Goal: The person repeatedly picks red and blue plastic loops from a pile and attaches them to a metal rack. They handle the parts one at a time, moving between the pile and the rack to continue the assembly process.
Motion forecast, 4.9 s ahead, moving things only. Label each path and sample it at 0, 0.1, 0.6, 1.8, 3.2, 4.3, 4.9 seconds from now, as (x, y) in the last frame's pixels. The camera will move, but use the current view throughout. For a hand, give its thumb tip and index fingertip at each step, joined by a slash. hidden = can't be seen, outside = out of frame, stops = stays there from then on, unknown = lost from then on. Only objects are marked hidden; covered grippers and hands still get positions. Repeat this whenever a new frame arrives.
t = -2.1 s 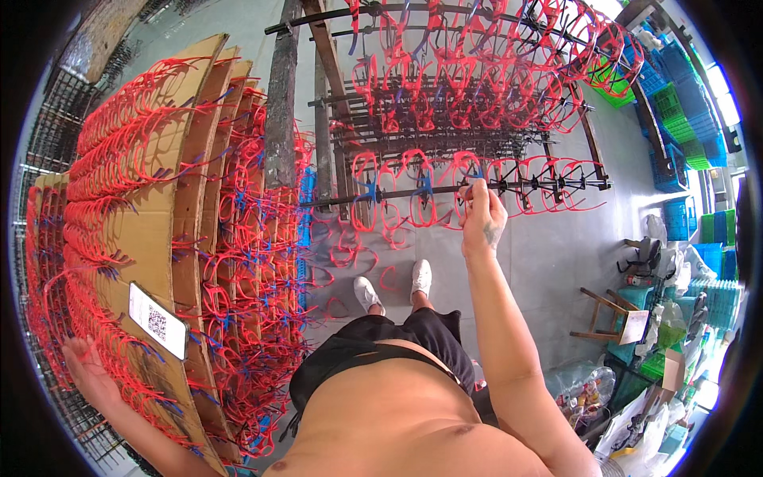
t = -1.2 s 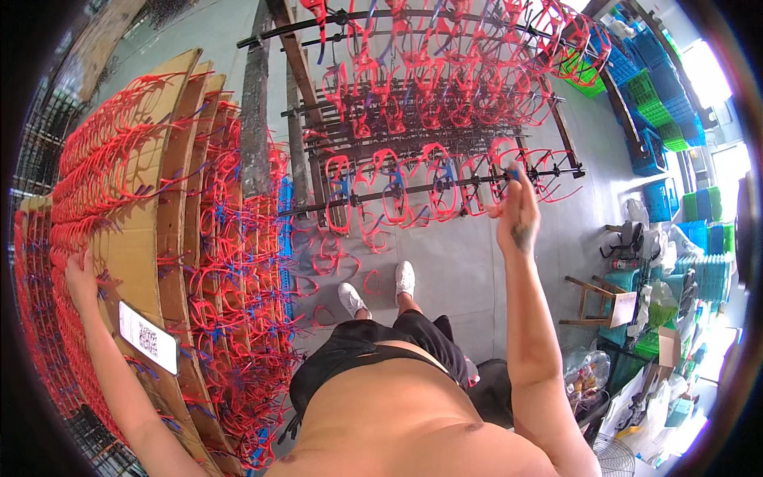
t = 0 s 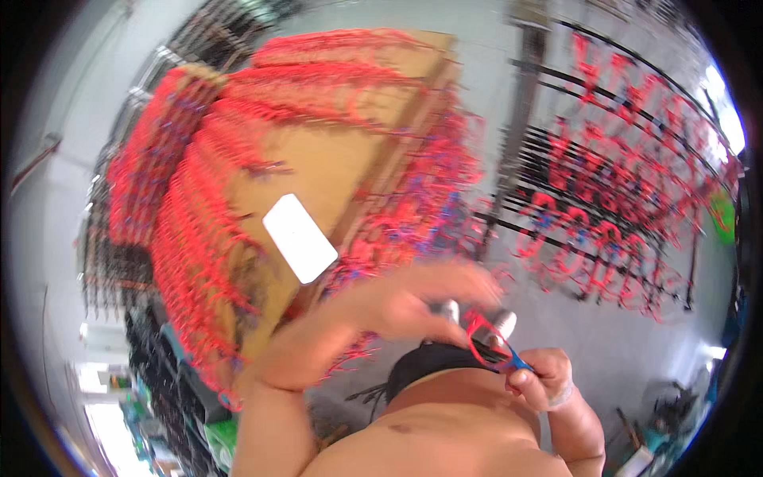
red and blue glasses frame: (498, 347) (588, 325) (643, 281) (639, 272) stops
red and blue glasses frame: hidden hidden (233, 136) (585, 365) (662, 283) stops
red and blue glasses frame: hidden hidden hidden hidden (214, 226) (696, 318) (670, 289)
left hand: (456, 314)/(475, 281) (331, 191)/(330, 170) (235, 137)/(231, 145) (590, 335)/(603, 324) (223, 224)/(214, 223) (455, 276)/(464, 266) (457, 271)/(459, 268)
right hand: (524, 374)/(520, 369) (595, 354)/(585, 351) (659, 282)/(652, 276) (607, 377)/(597, 366) (680, 296)/(679, 287) (692, 333)/(694, 323) (682, 289)/(674, 289)

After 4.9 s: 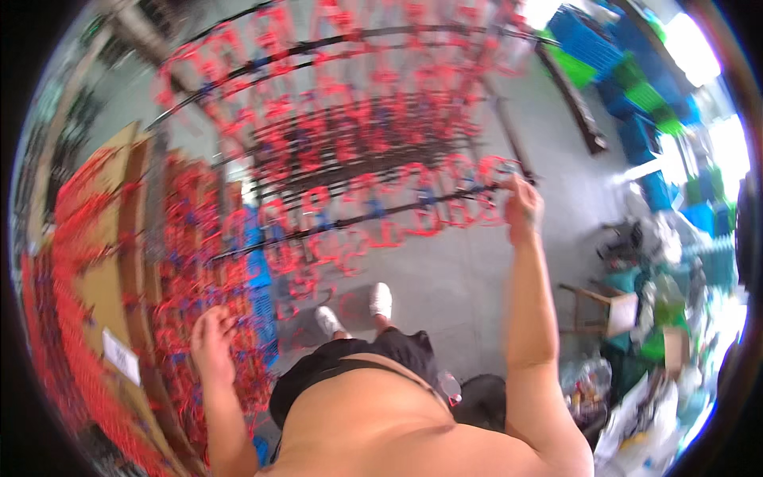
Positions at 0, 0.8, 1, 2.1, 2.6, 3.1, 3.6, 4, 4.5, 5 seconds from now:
smartphone: (120, 357) (126, 337) (123, 336) outside outside hidden hidden hidden hidden hidden
black metal rod with clips: (379, 215) (379, 215) (379, 215) (379, 215) (379, 215) (379, 215) (379, 215) (379, 214) (399, 115) outside
left hand: (207, 315)/(215, 309) (124, 323)/(100, 341) (123, 324)/(97, 339) outside outside outside (216, 321)/(232, 309) (231, 251)/(247, 241) (92, 149)/(173, 75) (71, 80)/(117, 36)
right hand: (515, 178)/(505, 184) (537, 225)/(546, 208) (499, 234)/(504, 206) (250, 446)/(253, 441) (261, 470)/(261, 465) (273, 469)/(272, 463) (535, 242)/(530, 233) (515, 199)/(514, 184) (595, 239)/(596, 235) (652, 4)/outside

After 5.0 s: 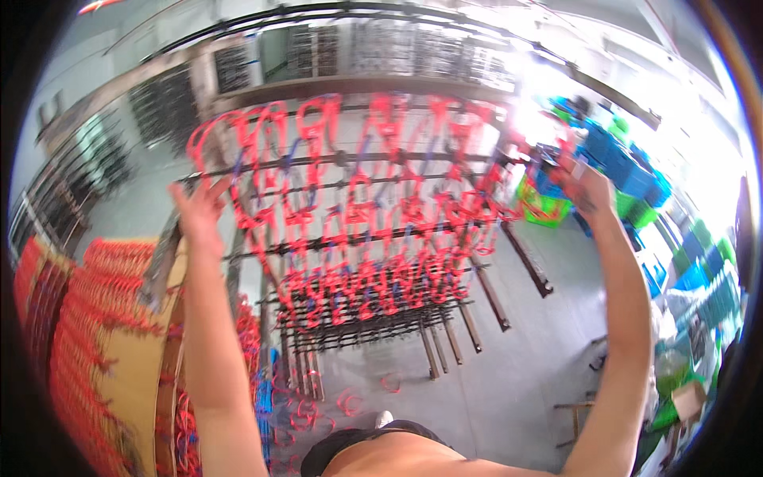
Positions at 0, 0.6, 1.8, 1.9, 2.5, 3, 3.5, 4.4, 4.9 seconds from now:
black metal rod with clips: (364, 12) (364, 12) (392, 359) (386, 360) (377, 357) stops
red and blue glasses frame: hidden hidden hidden hidden hidden (121, 476) hidden (268, 470) (315, 368)
red and blue glasses frame: hidden hidden hidden hidden hidden hidden hidden (202, 410) (253, 433)
left hand: (174, 187)/(215, 175) (166, 46)/(178, 59) (280, 372)/(285, 369) (292, 366)/(297, 373) (304, 375)/(307, 377) unknown
right hand: (570, 163)/(562, 161) (548, 103)/(545, 101) (490, 323)/(487, 334) (496, 323)/(493, 336) (415, 372)/(413, 378) (207, 468)/(207, 468) unknown

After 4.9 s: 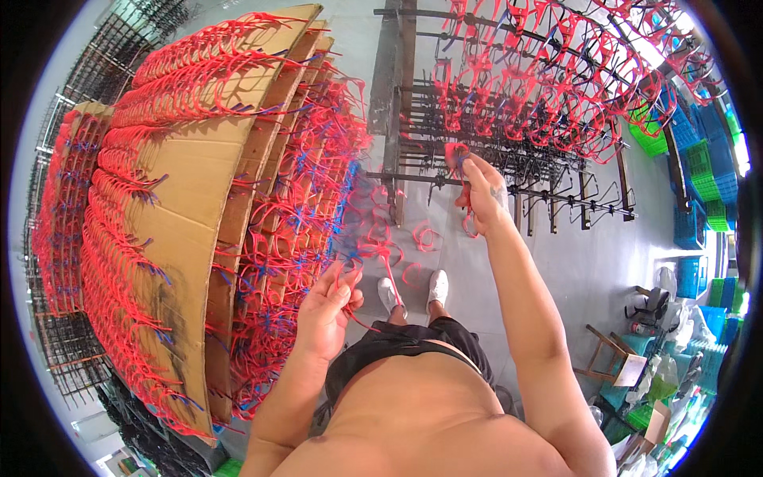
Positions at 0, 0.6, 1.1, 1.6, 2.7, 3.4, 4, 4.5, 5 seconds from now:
red and blue glasses frame: (362, 265) (359, 255) (359, 247) (450, 247) (509, 167) (503, 171) (496, 175) stops
red and blue glasses frame: hidden hidden hidden hidden hidden (251, 304) (565, 203) (528, 183) (527, 178)
red and blue glasses frame: hidden hidden hidden hidden hidden hidden (117, 294) (229, 264) (408, 233)
left hand: (344, 288)/(340, 264) (367, 293)/(359, 279) (371, 287)/(360, 273) (445, 300)/(446, 278) (381, 253)/(371, 235) (246, 349)/(223, 330) (114, 297)/(116, 302) (182, 317)/(187, 276) (436, 301)/(441, 276)
right hand: (468, 161)/(459, 154) (465, 171)/(460, 164) (460, 173)/(459, 164) (453, 269)/(460, 227) (512, 172)/(513, 162) (261, 338)/(258, 285) (564, 218)/(572, 192) (539, 173)/(531, 169) (531, 182)/(535, 172)

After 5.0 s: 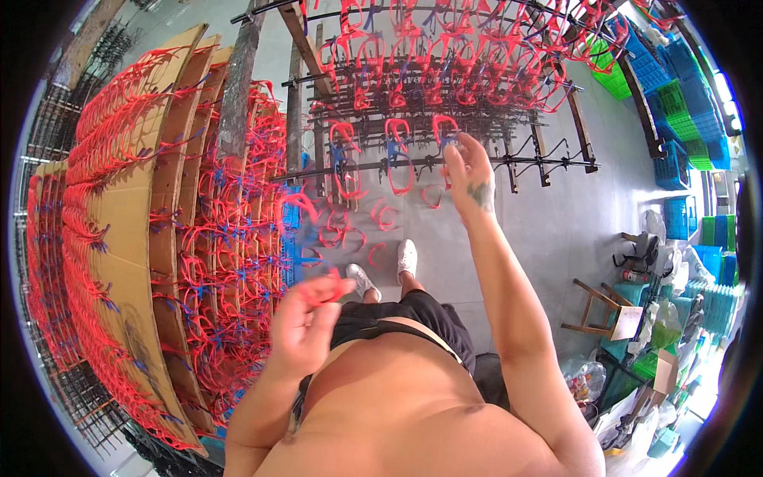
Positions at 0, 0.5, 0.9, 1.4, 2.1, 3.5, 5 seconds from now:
red and blue glasses frame: (298, 238) (517, 152) (493, 157) hidden hidden (489, 146) (489, 146)
red and blue glasses frame: hidden hidden hidden hidden (167, 416) (524, 151) (517, 148)
red and blue glasses frame: hidden hidden hidden hidden hidden (222, 323) (552, 151)
left hand: (331, 307)/(331, 280) (383, 270)/(380, 250) (331, 291)/(334, 282) (277, 336)/(273, 325) (191, 434)/(188, 428) (200, 358)/(197, 340) (280, 297)/(278, 290)
right hand: (449, 150)/(458, 136) (528, 157)/(526, 136) (506, 150)/(498, 142) (529, 139)/(528, 129) (342, 276)/(326, 251) (536, 140)/(530, 134) (579, 142)/(574, 142)

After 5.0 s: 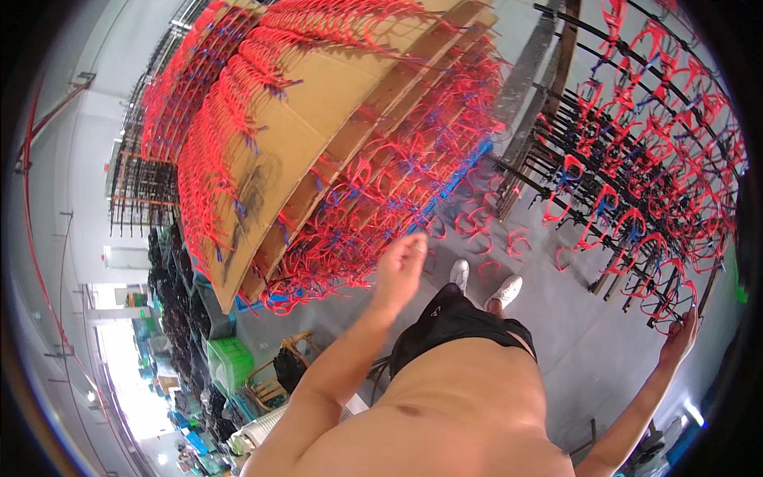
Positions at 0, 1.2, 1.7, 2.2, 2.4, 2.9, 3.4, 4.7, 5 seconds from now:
red and blue glasses frame: hidden hidden (380, 177) (429, 216) (443, 216) (465, 239) (488, 265) (688, 323) (688, 319)
red and blue glasses frame: hidden (350, 209) (351, 216) (357, 253) (378, 262) (407, 234) (430, 256) (500, 298) (490, 291)
left hand: (422, 248)/(423, 241) (346, 221)/(339, 216) (353, 227)/(347, 229) (358, 275)/(348, 264) (373, 278)/(369, 259) (411, 231)/(408, 225) (438, 268)/(436, 264) (486, 325)/(495, 313) (485, 311)/(490, 311)
right hand: (695, 311)/(692, 307) (394, 201)/(387, 176) (369, 169)/(385, 160) (438, 201)/(444, 182) (456, 218)/(461, 198) (480, 235)/(492, 221) (507, 257)/(500, 253) (701, 322)/(698, 318) (700, 319)/(696, 316)

